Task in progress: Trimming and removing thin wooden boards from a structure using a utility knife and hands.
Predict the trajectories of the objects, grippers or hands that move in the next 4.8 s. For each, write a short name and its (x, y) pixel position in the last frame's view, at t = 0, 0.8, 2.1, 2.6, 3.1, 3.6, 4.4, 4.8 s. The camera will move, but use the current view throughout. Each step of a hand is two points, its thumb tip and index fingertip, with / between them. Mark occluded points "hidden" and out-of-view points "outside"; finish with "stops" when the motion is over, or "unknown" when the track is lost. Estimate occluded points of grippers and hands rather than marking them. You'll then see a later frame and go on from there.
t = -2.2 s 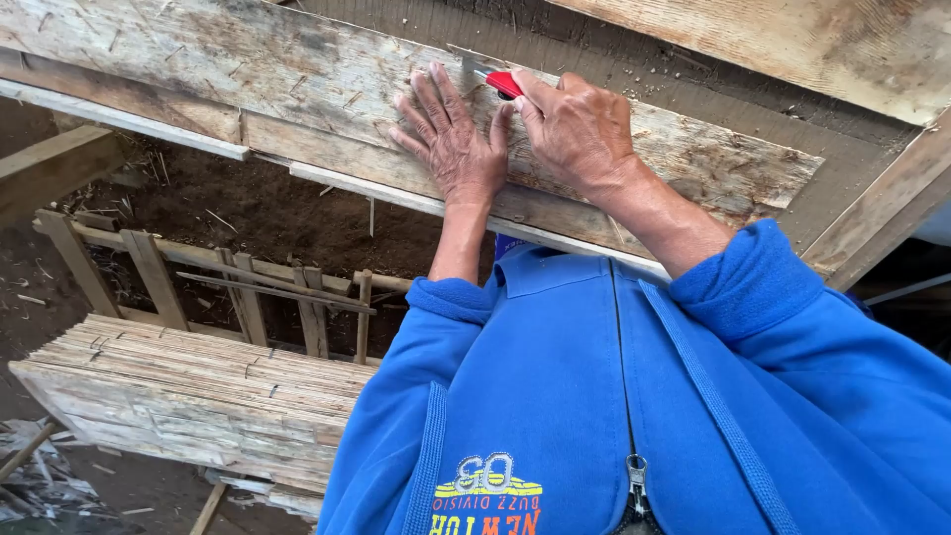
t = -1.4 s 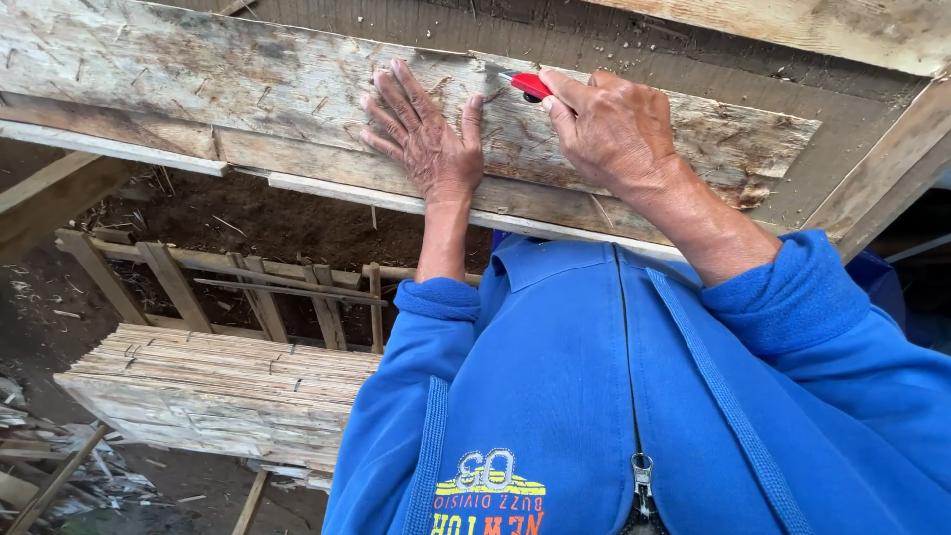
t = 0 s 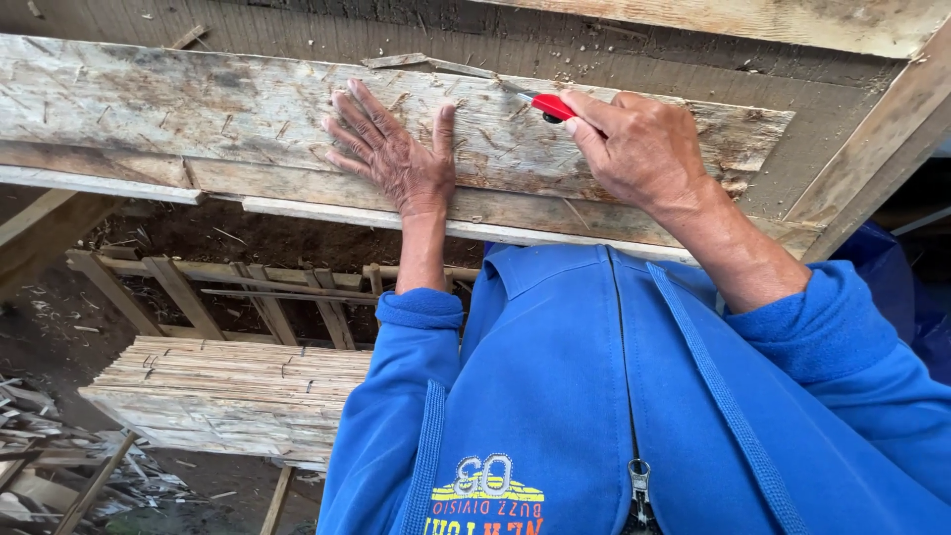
red utility knife: (550, 106) (621, 114) (746, 136) (787, 144) (887, 157) (756, 88) (724, 75) (650, 115)
long thin wooden board: (327, 117) (335, 116) (381, 134) (397, 138) (391, 135) (336, 129) (281, 146) (281, 146)
long thin wood sliver: (464, 68) (464, 68) (464, 68) (464, 68) (464, 68) (464, 68) (522, 70) hidden
left hand: (450, 110)/(353, 90) (445, 112)/(350, 89) (444, 120)/(348, 99) (444, 118)/(344, 99) (440, 121)/(343, 100) (482, 97)/(443, 44) (480, 71)/(500, 76) (189, 181)/(227, 185)
right hand: (572, 120)/(567, 90) (644, 128)/(639, 99) (775, 150)/(768, 123) (817, 157)/(809, 130) (917, 173)/(901, 145) (764, 106)/(766, 102) (744, 103)/(744, 94) (626, 137)/(616, 126)

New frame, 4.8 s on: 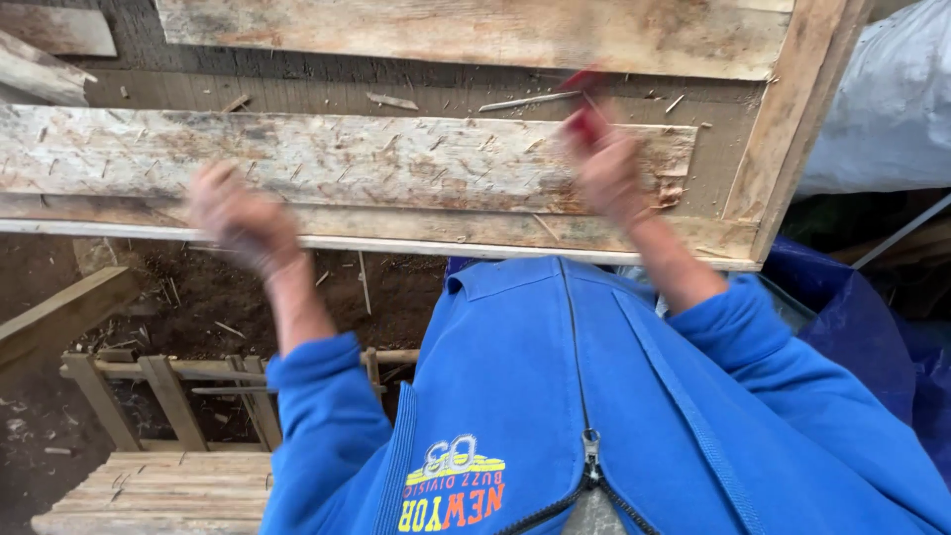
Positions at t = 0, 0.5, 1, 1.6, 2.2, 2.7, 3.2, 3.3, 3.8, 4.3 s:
red utility knife: (584, 111) (555, 99) (549, 117) (701, 82) (604, 96) (578, 94) (623, 107) (547, 154) (601, 202) (537, 230)
long thin wooden board: (290, 159) (290, 159) (290, 159) (339, 160) (341, 161) (331, 162) (357, 145) (341, 134) (316, 158) (266, 163)
left hand: (220, 174)/(249, 179) (373, 106)/(385, 77) (321, 94)/(350, 98) (485, 207)/(465, 158) (371, 194)/(312, 197) (337, 205)/(316, 208) (321, 174)/(321, 184) (319, 171)/(310, 178) (293, 202)/(281, 200) (177, 228)/(167, 231)
right hand: (569, 131)/(560, 124) (573, 94)/(574, 96) (550, 133)/(540, 143) (672, 105)/(691, 112) (596, 103)/(606, 106) (589, 112)/(596, 113) (596, 107)/(594, 113) (541, 166)/(539, 178) (580, 212)/(595, 209) (554, 237)/(560, 227)

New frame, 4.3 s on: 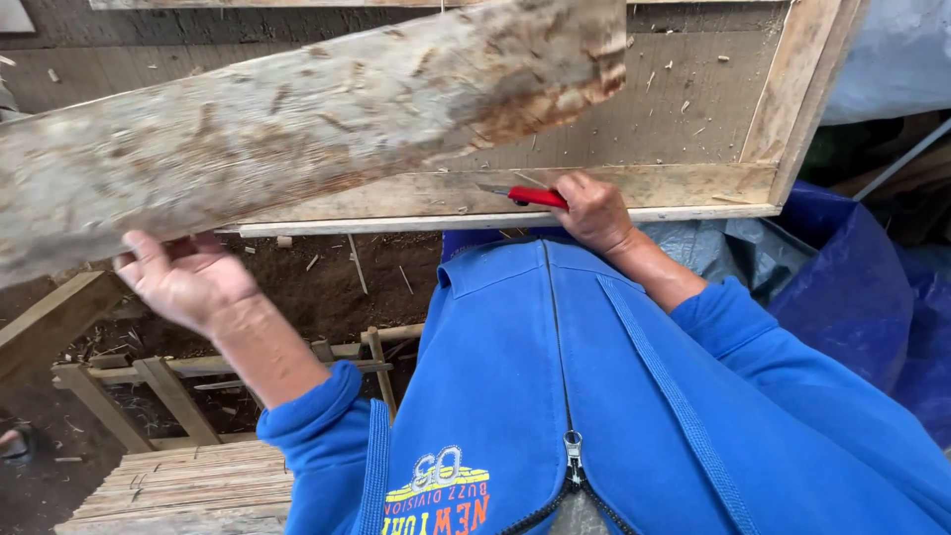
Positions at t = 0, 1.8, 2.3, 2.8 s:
red utility knife: (532, 195) (737, 46) (944, 164) (855, 149)
long thin wooden board: (223, 149) hidden (567, 105) (477, 136)
right hand: (551, 200)/(557, 188) (666, 86)/(675, 74) (914, 136)/(908, 143) (785, 140)/(815, 145)

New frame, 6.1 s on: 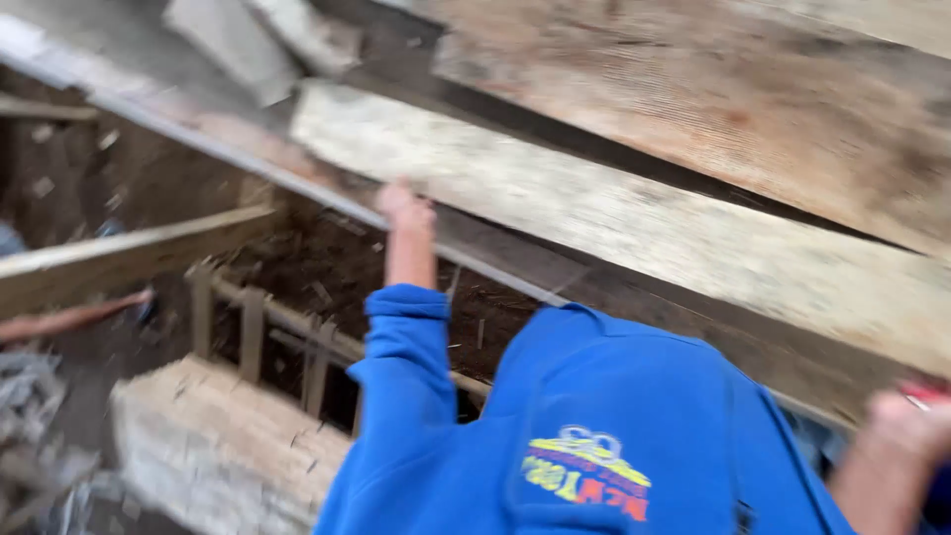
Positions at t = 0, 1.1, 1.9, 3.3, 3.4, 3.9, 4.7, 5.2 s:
red utility knife: (924, 395) (943, 383) (886, 296) (851, 280) (859, 279) (876, 278) (867, 329) (926, 367)
long thin wooden board: (632, 220) (535, 198) (539, 206) (525, 201) (520, 190) (530, 201) (572, 208) (589, 223)
left hand: (397, 185)/(400, 174) (391, 168)/(393, 170) (418, 185)/(412, 192) (453, 231)/(433, 192) (482, 190)/(464, 148) (506, 186)/(490, 139) (587, 250)/(594, 169) (606, 255)/(616, 177)
right hand: (915, 352)/outside (893, 373)/(908, 375) (873, 310)/(883, 313) (846, 298)/(863, 295) (850, 298)/(863, 295) (847, 294)/(868, 292) (833, 338)/(861, 345) (893, 372)/(899, 373)

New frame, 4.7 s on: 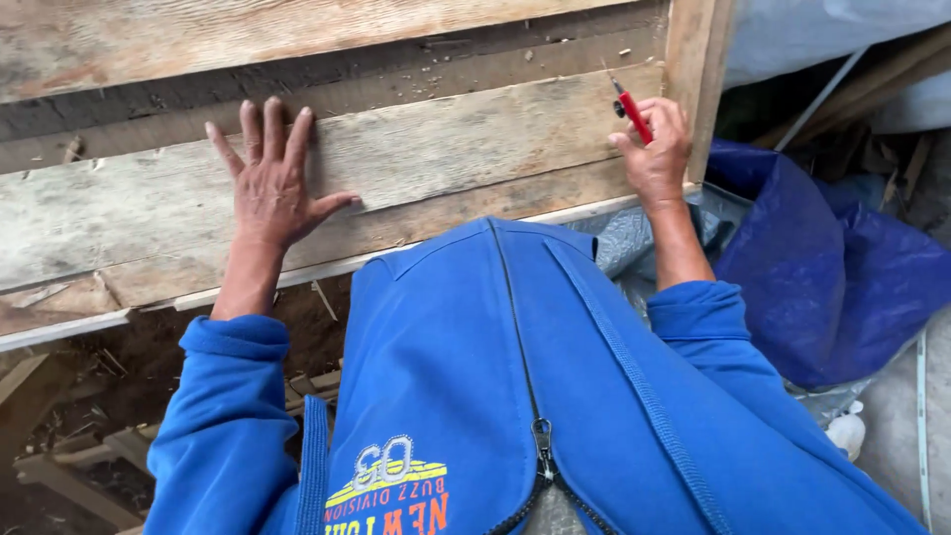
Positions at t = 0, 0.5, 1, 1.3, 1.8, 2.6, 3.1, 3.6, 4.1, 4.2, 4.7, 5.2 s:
red utility knife: (630, 111) (686, 115) (641, 81) (621, 76) (622, 104) (676, 131) (686, 123) (689, 127) (691, 122) (688, 125) (667, 101) (662, 90)
long thin wooden board: (290, 180) (316, 186) (319, 171) (318, 173) (329, 171) (407, 148) (473, 148) (430, 159) (396, 152) (397, 149) (389, 132) (383, 141)
left hand: (357, 201)/(302, 106) (377, 194)/(329, 103) (386, 193)/(340, 110) (383, 173)/(339, 109) (362, 119)/(337, 116) (367, 120)/(335, 121) (558, 125)/(538, 61) (551, 94)/(533, 79) (525, 68)/(513, 57) (569, 80)/(561, 49) (626, 106)/(621, 51) (631, 105)/(627, 48)
right hand: (612, 136)/(633, 129) (669, 134)/(672, 132) (647, 101)/(655, 72) (644, 105)/(641, 92) (627, 126)/(636, 117) (673, 139)/(676, 137) (681, 137)/(681, 129) (670, 141)/(674, 131) (679, 141)/(681, 122) (679, 143)/(690, 112) (661, 131)/(683, 87) (661, 127)/(676, 82)

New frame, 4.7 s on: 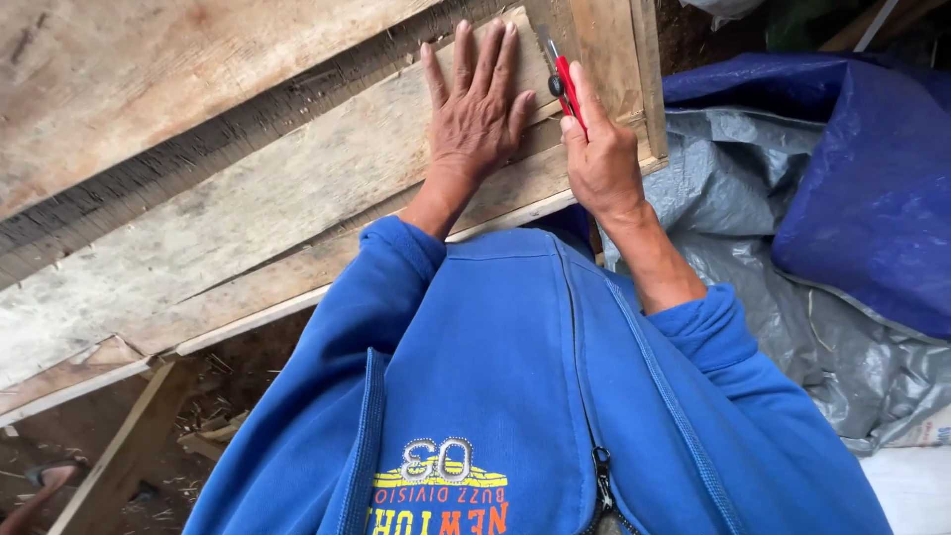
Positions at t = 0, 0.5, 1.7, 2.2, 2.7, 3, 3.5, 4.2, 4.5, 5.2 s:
red utility knife: (566, 86) (557, 74) (568, 118) (574, 141) (578, 151) (597, 138) (560, 95) (562, 111) (565, 119) (577, 150)
long thin wooden board: (238, 207) (232, 218) (263, 210) (271, 206) (268, 201) (261, 203) (262, 204) (263, 203) (267, 203) (271, 201)
left hand: (534, 94)/(511, 32) (537, 93)/(515, 28) (552, 104)/(516, 36) stops
right hand: (571, 121)/(578, 67) (571, 116)/(569, 61) (580, 158)/(579, 108) (588, 177)/(584, 133) (594, 192)/(590, 147) (604, 170)/(607, 127) (577, 128)/(576, 82) (577, 149)/(573, 100) (582, 159)/(578, 111) (589, 190)/(588, 147)

